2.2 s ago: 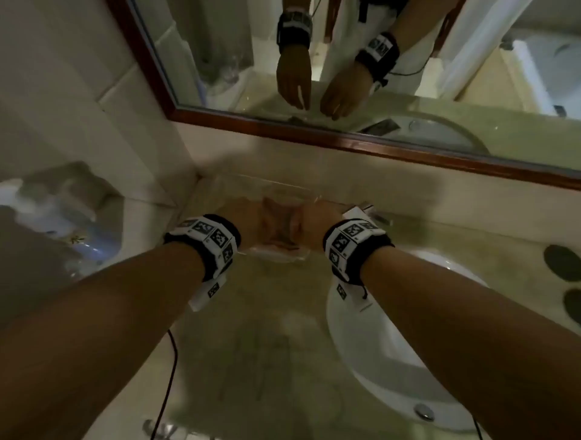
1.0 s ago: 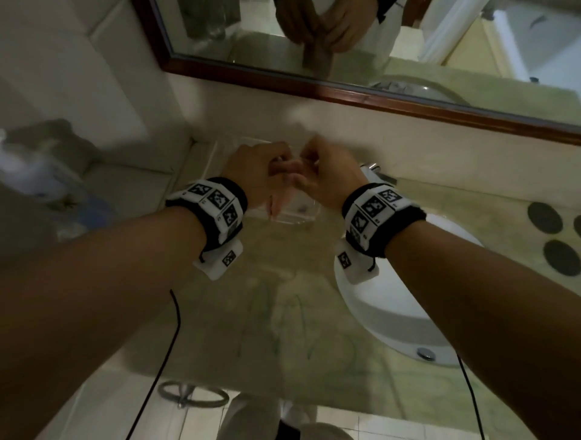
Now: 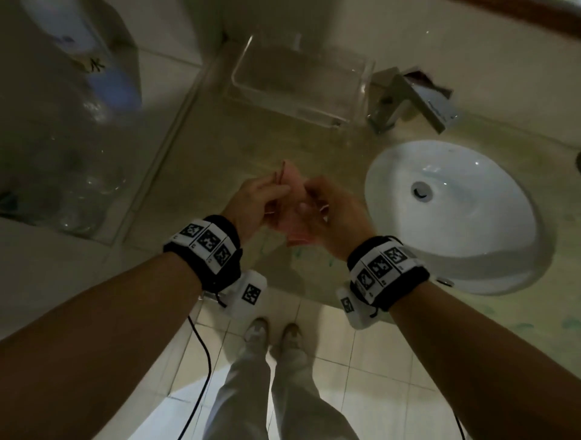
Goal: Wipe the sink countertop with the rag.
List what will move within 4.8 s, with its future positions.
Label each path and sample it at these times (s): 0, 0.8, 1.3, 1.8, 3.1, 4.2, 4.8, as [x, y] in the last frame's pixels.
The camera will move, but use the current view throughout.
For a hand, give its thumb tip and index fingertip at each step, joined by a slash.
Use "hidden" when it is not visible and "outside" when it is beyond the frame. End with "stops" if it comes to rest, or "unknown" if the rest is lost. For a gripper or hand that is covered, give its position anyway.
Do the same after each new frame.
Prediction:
pink rag: [292, 204] [263, 216] [272, 208] [280, 236] [357, 229] [385, 289] [450, 313]
left hand: [291, 187]/[299, 186] [249, 247]/[250, 199] [239, 250]/[249, 200] [239, 250]/[250, 201] [303, 272]/[311, 214] [366, 297]/[372, 252] [395, 329]/[392, 282]
right hand: [301, 202]/[302, 192] [263, 226]/[263, 215] [280, 218]/[271, 199] [277, 243]/[280, 224] [349, 231]/[363, 235] [376, 294]/[380, 282] [440, 318]/[439, 301]

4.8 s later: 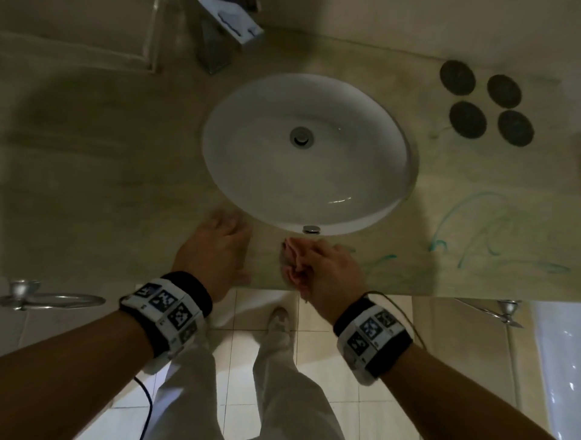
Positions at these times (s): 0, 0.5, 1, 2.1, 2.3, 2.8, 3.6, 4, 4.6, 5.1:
pink rag: [296, 260] [351, 235] [388, 258] [460, 205] [468, 198] [463, 236] [496, 259] [528, 200] [549, 241] [566, 259]
left hand: [243, 292]/[241, 241] [294, 274]/[291, 234] [309, 281]/[331, 262] [390, 286]/[398, 256] [416, 253]/[418, 237] [436, 265]/[434, 223] [472, 234]/[465, 188] [472, 236]/[466, 185] [499, 237]/[494, 189] [501, 245]/[495, 200]
right hand: [291, 269]/[293, 250] [347, 243]/[355, 247] [381, 264]/[389, 251] [457, 200]/[457, 190] [464, 194]/[465, 193] [463, 250]/[462, 232] [501, 266]/[484, 258] [526, 194]/[531, 198] [556, 247]/[542, 248] [564, 265]/[567, 270]

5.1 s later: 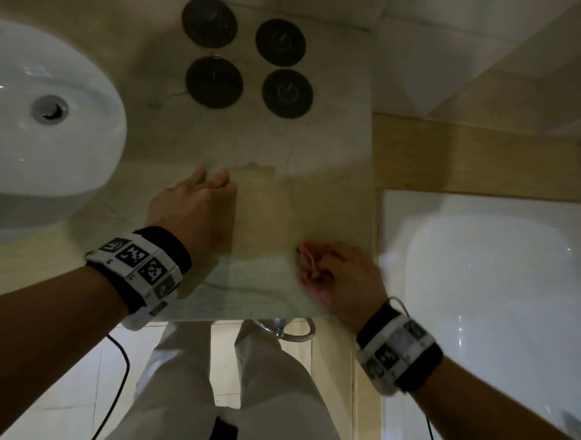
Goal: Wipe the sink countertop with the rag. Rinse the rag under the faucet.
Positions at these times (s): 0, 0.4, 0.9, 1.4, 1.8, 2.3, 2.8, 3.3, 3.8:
pink rag: [313, 266] [340, 247] [250, 282] [7, 270] outside outside outside outside outside
left hand: [226, 251]/[230, 192] [226, 254]/[233, 188] [214, 246]/[225, 187] outside/[10, 203] outside outside outside outside outside
right hand: [304, 274]/[316, 279] [336, 251]/[344, 250] [238, 271]/[255, 247] outside/[7, 237] outside outside outside outside outside

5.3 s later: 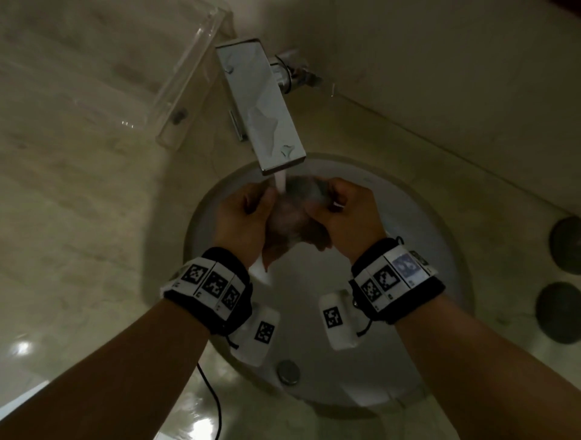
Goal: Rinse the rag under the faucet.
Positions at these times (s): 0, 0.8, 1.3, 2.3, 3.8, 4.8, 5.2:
pink rag: [295, 220] [297, 196] [288, 207] [293, 206] [290, 201] [296, 214] [298, 206]
left hand: [272, 187]/[284, 193] [276, 185]/[281, 196] [283, 205]/[297, 190] [288, 176]/[297, 183] [271, 174]/[285, 182] [280, 194]/[285, 184] [281, 182]/[291, 198]
right hand: [307, 201]/[309, 194] [307, 189]/[304, 182] [297, 205]/[290, 193] [291, 188]/[293, 173] [293, 187]/[296, 190] [289, 192]/[295, 191] [296, 190]/[299, 197]

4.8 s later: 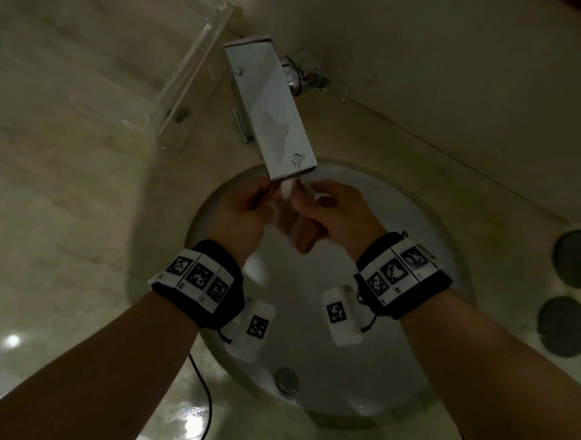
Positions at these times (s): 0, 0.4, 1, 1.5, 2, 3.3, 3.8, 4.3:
pink rag: [300, 220] [301, 212] [300, 212] [298, 207] [299, 201] [296, 204] [295, 203] [283, 193]
left hand: [284, 200]/[289, 189] [285, 187]/[294, 203] [276, 185]/[287, 191] [291, 181]/[295, 187] [289, 201]/[281, 185] [281, 192]/[285, 193] [289, 187]/[297, 197] [289, 182]/[293, 176]
right hand: [293, 198]/[299, 196] [300, 195]/[303, 202] [321, 182]/[321, 185] [308, 193]/[313, 170] [307, 196]/[318, 185] [308, 185]/[308, 187] [303, 181]/[305, 188] [320, 125]/[321, 88]

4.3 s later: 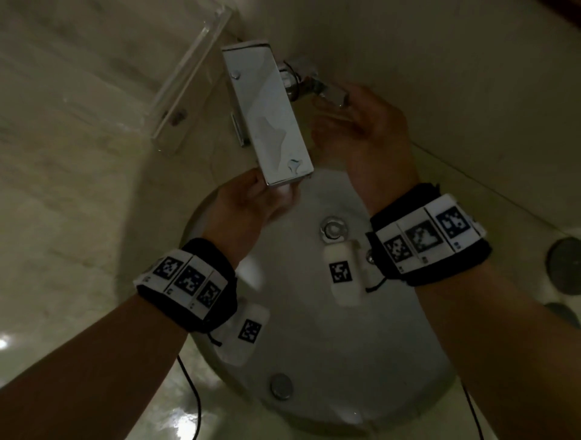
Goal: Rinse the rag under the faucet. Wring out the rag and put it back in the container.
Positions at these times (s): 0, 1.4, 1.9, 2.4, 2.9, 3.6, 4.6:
pink rag: [280, 198] [385, 285] [422, 337] [437, 351] [406, 429] [450, 330] [509, 315]
chrome faucet handle: [330, 93] [348, 104] stops
left hand: [286, 187]/[289, 181] [386, 317]/[391, 311] [412, 326]/[418, 306] [418, 328]/[411, 324] [471, 424]/outside [432, 323]/[412, 311] [487, 304]/[469, 326]
right hand: [317, 131]/[319, 93] [408, 311]/[402, 279] [406, 365]/[421, 373] [403, 390]/[433, 388] [498, 417]/[497, 354] [437, 354]/[447, 343] [540, 390]/[577, 280]

